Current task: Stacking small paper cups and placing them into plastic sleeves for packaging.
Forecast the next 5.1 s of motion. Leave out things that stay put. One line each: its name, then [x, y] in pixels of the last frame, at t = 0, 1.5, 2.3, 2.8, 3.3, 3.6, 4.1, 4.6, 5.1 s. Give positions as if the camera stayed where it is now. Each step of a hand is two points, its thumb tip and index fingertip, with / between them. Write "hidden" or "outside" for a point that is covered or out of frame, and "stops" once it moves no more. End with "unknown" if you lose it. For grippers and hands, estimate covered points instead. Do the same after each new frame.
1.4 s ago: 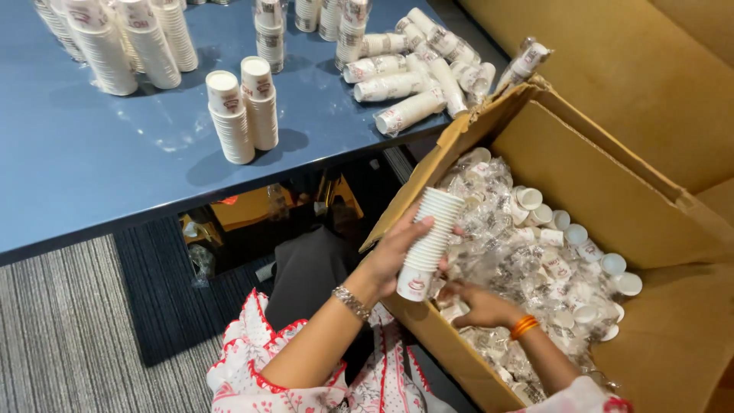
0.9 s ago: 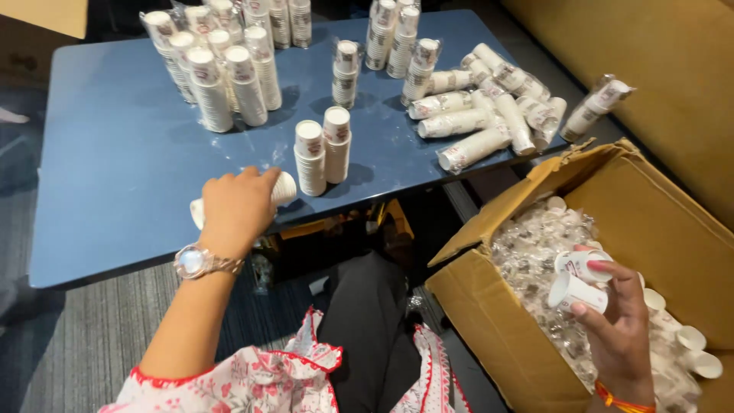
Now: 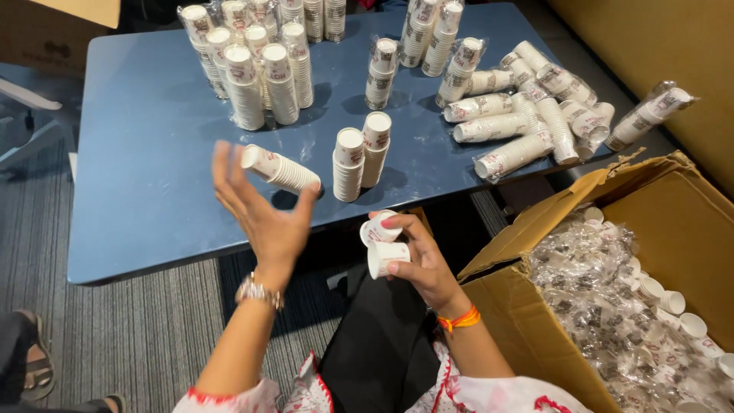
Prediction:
stack of white paper cups: [281, 170] [306, 160] stops
small white paper cup: [381, 227] [375, 206] [326, 209] [300, 146] [307, 135] hidden hidden hidden hidden
small white paper cup: [389, 259] [369, 223] [362, 244] [394, 232] [289, 145] [285, 145] [310, 145] stops
clear printed plastic sleeve: hidden hidden hidden hidden hidden hidden [564, 272] [554, 260] [431, 309]
left hand: [319, 182]/[265, 150] [326, 179]/[293, 146] [326, 204]/[317, 185] [326, 153]/[283, 124] [323, 141]/[293, 130] [308, 145]/[264, 132] [501, 239]/[505, 212] [531, 263]/[511, 195] [419, 232]/[418, 224]
right hand: [393, 267]/[388, 226] [363, 227]/[370, 181] [356, 257]/[357, 202] [385, 237]/[401, 216] [375, 238]/[385, 200] [532, 299]/[531, 280] [564, 288]/[546, 276] [563, 272]/[559, 263] [439, 245]/[437, 228]

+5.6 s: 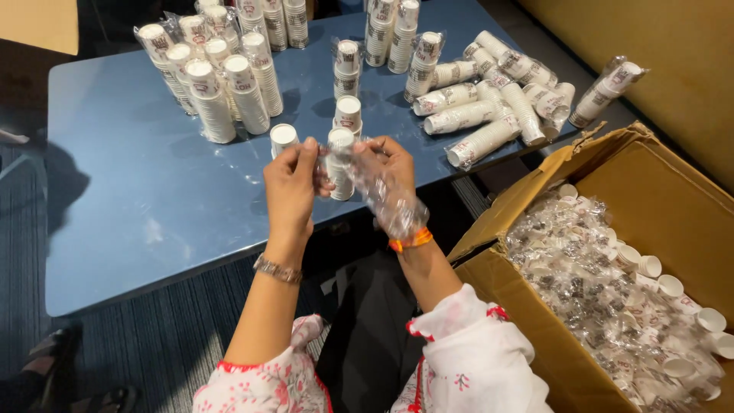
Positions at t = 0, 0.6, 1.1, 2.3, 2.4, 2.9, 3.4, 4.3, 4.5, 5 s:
stack of white paper cups: [341, 165] [341, 165] [379, 224] [381, 299] [382, 299] [225, 195] [224, 136] stops
clear printed plastic sleeve: [378, 189] [344, 159] [384, 231] [383, 305] [384, 303] [221, 193] [224, 136] stops
clear printed plastic sleeve: hidden hidden hidden hidden hidden hidden hidden [576, 221] [528, 239] [396, 316]
left hand: [318, 139]/[329, 153] [324, 168]/[318, 177] [327, 180]/[333, 192] [358, 234]/[365, 234] [354, 240]/[363, 234] [265, 196]/[234, 185] [235, 177]/[187, 159] [468, 238]/[465, 221] [454, 250]/[463, 250] [408, 266]/[399, 245]
right hand: [358, 143]/[356, 148] [357, 174]/[359, 172] [360, 198]/[358, 192] [372, 243]/[374, 232] [374, 233]/[371, 229] [339, 226]/[334, 214] [424, 261]/[420, 250] [594, 257]/[591, 243] [533, 273]/[542, 246] [428, 251]/[419, 241]

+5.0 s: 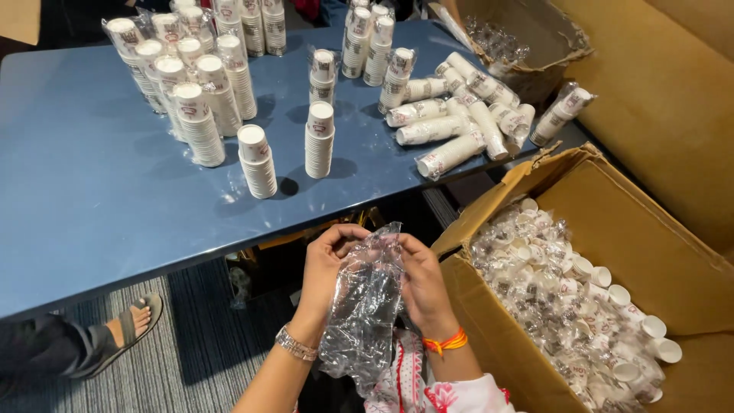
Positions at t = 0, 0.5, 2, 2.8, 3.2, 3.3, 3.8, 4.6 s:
clear printed plastic sleeve: [365, 304] [384, 266] [344, 103] [309, 93] [336, 119] [328, 123] [329, 146] [331, 152]
left hand: [377, 256]/[370, 236] [332, 217]/[339, 209] [314, 137]/[311, 121] [303, 147]/[301, 145] [304, 157]/[304, 149] [305, 160]/[305, 154] [306, 175]/[303, 180] [380, 273]/[365, 269]
right hand: [397, 242]/[389, 233] [367, 205]/[361, 202] [340, 133]/[337, 124] [339, 137]/[340, 131] [337, 152]/[337, 148] [338, 158]/[338, 154] [339, 177]/[341, 175] [342, 180]/[343, 178]

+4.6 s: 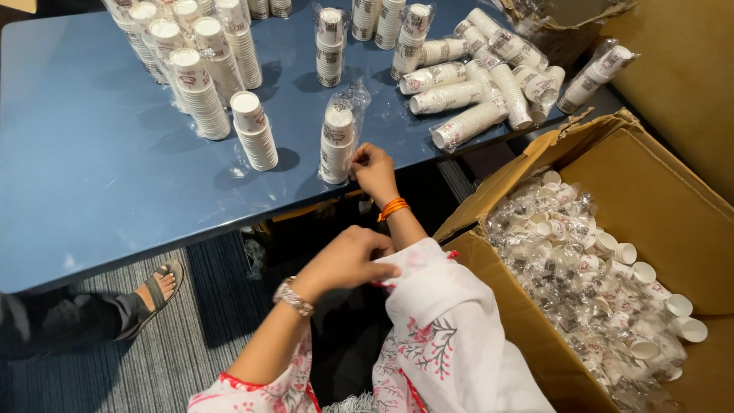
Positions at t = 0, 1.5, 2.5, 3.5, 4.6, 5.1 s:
stack of white paper cups: [336, 146] [345, 159] [344, 230] [380, 269] [346, 311] [352, 297]
clear printed plastic sleeve: [341, 133] [348, 147] [347, 240] [401, 287] [357, 316] [365, 300]
left hand: [394, 276]/[377, 270] [348, 188]/[331, 155] [339, 232]/[339, 208] [357, 239]/[356, 235] [347, 301]/[338, 304] [347, 296]/[345, 287]
right hand: [354, 164]/[354, 161] [355, 173]/[353, 164] [364, 210]/[364, 205] [368, 238]/[388, 227] [377, 323]/[371, 325] [385, 295]/[384, 282]

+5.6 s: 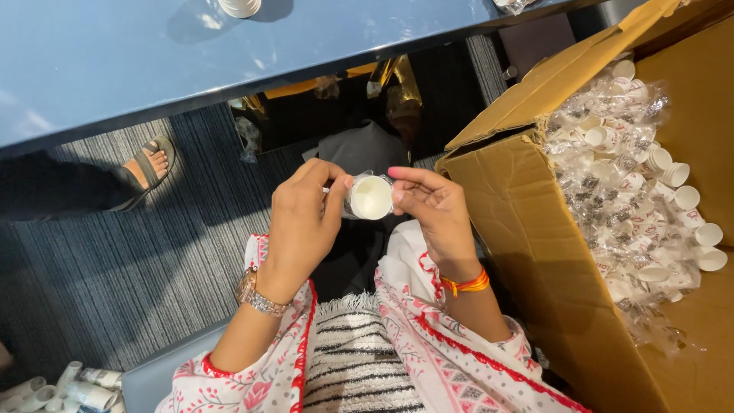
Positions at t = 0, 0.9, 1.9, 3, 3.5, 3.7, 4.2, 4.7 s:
stack of white paper cups: [372, 197] [388, 214] [384, 207] [388, 210] [351, 169] [344, 174] [156, 8] outside
clear printed plastic sleeve: [370, 195] [390, 208] [388, 205] [388, 210] [351, 169] [346, 175] [156, 8] outside
left hand: [348, 180]/[342, 182] [377, 212]/[373, 209] [393, 229]/[387, 201] [385, 235]/[381, 219] [316, 165]/[303, 142] [318, 183]/[311, 126] [214, 22]/outside [213, 21]/[146, 1]
right hand: [397, 196]/[394, 172] [396, 211]/[393, 183] [418, 193]/[412, 190] [391, 221]/[388, 208] [380, 205]/[398, 158] [363, 198]/[374, 159] [374, 201]/[370, 180] [544, 194]/[535, 182]

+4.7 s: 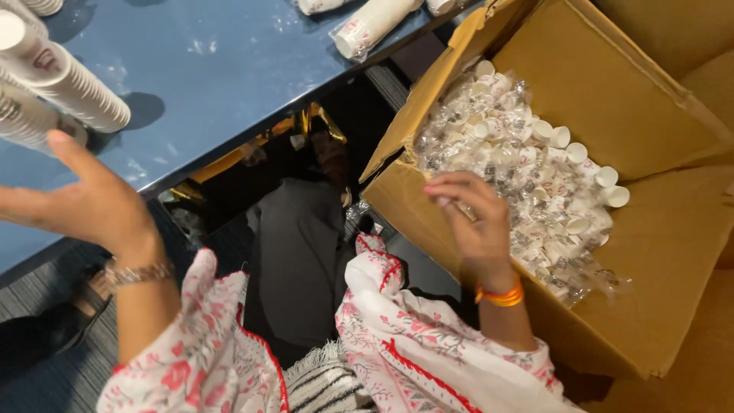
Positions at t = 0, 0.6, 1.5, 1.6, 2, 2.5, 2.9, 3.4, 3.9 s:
clear plastic sleeve: hidden hidden [278, 270] [276, 267] [299, 233] [271, 230] [273, 231] [274, 244] [274, 232]
left hand: [75, 148]/outside [373, 182]/[376, 165] [271, 261]/[253, 222] [260, 259]/[243, 211] [256, 261]/[254, 252] [254, 255]/[256, 239] [256, 256]/[241, 253] [259, 252]/[249, 244] [207, 241]/[211, 242]
right hand: [438, 199]/[425, 192] [411, 194]/[404, 170] [289, 237]/[284, 203] [292, 222]/[286, 189] [353, 203]/[348, 179] [281, 257]/[279, 242] [294, 243]/[296, 246] [287, 260]/[284, 233] [336, 210]/[327, 213]

